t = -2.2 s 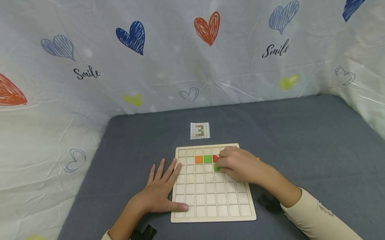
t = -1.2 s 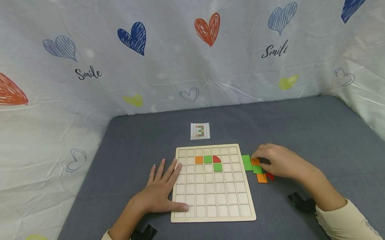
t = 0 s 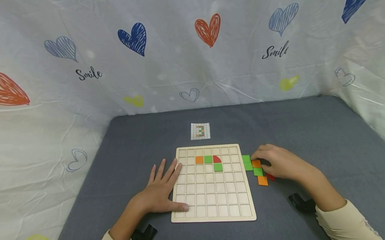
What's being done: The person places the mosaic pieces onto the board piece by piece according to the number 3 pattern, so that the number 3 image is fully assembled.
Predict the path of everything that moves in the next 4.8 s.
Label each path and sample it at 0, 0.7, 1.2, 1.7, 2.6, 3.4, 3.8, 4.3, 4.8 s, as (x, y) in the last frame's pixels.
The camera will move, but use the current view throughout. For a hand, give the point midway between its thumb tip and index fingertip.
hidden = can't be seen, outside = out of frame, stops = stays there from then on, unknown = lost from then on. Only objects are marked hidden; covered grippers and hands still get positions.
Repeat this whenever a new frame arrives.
orange square tile: (256, 163) (256, 163) (255, 165) (245, 170) (229, 177) (221, 178) stops
right hand: (255, 165) (253, 167) (252, 169) (243, 172) (227, 178) (220, 179) (220, 180) (218, 181) (222, 176)

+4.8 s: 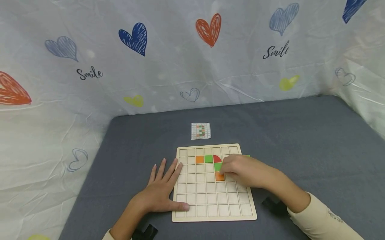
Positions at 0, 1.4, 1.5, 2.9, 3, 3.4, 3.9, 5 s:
green square tile: hidden (257, 169) (257, 169) (243, 171) (241, 171) (233, 172) (223, 175) (209, 178)
right hand: (222, 175) (254, 171) (255, 171) (238, 173) (237, 173) (228, 174) (220, 177) (209, 182)

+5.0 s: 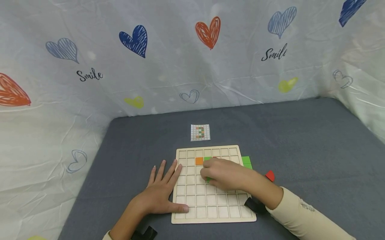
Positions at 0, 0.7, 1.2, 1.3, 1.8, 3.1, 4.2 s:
green square tile: (245, 159) (245, 159) (245, 159) (245, 159) (245, 159) (253, 164) (240, 177)
right hand: (208, 183) (210, 183) (233, 169) (238, 167) (246, 165) (249, 166) (236, 179)

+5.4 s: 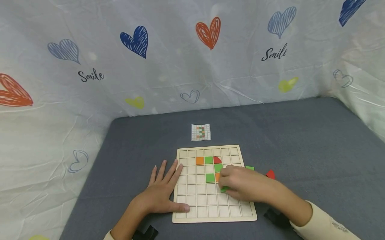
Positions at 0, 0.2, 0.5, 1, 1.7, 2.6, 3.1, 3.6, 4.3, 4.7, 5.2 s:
red quarter-circle tile: (271, 175) (271, 175) (271, 175) (271, 175) (271, 175) (271, 175) (271, 176) (265, 176) (246, 191) (236, 197) (230, 199)
right hand: (225, 192) (223, 192) (220, 193) (221, 194) (244, 184) (265, 181) (268, 180) (260, 182) (243, 195) (235, 199) (228, 201)

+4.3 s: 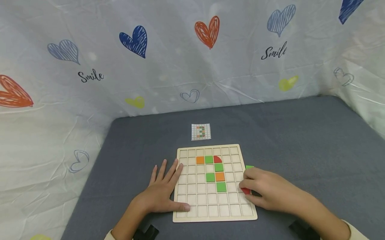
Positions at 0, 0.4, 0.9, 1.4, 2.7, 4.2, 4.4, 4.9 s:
red quarter-circle tile: (246, 191) (236, 196) (230, 199) (225, 199) hidden (222, 198) stops
right hand: (243, 194) (235, 199) (228, 201) (225, 202) (220, 204) (253, 175) stops

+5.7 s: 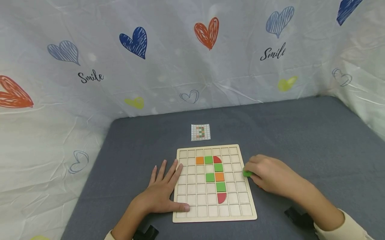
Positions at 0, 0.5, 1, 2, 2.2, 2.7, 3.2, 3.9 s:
green square tile: (247, 173) (238, 184) (226, 192) (213, 201) stops
right hand: (247, 176) (240, 186) (230, 194) (218, 201) (215, 202) (212, 204) (217, 204) (251, 188)

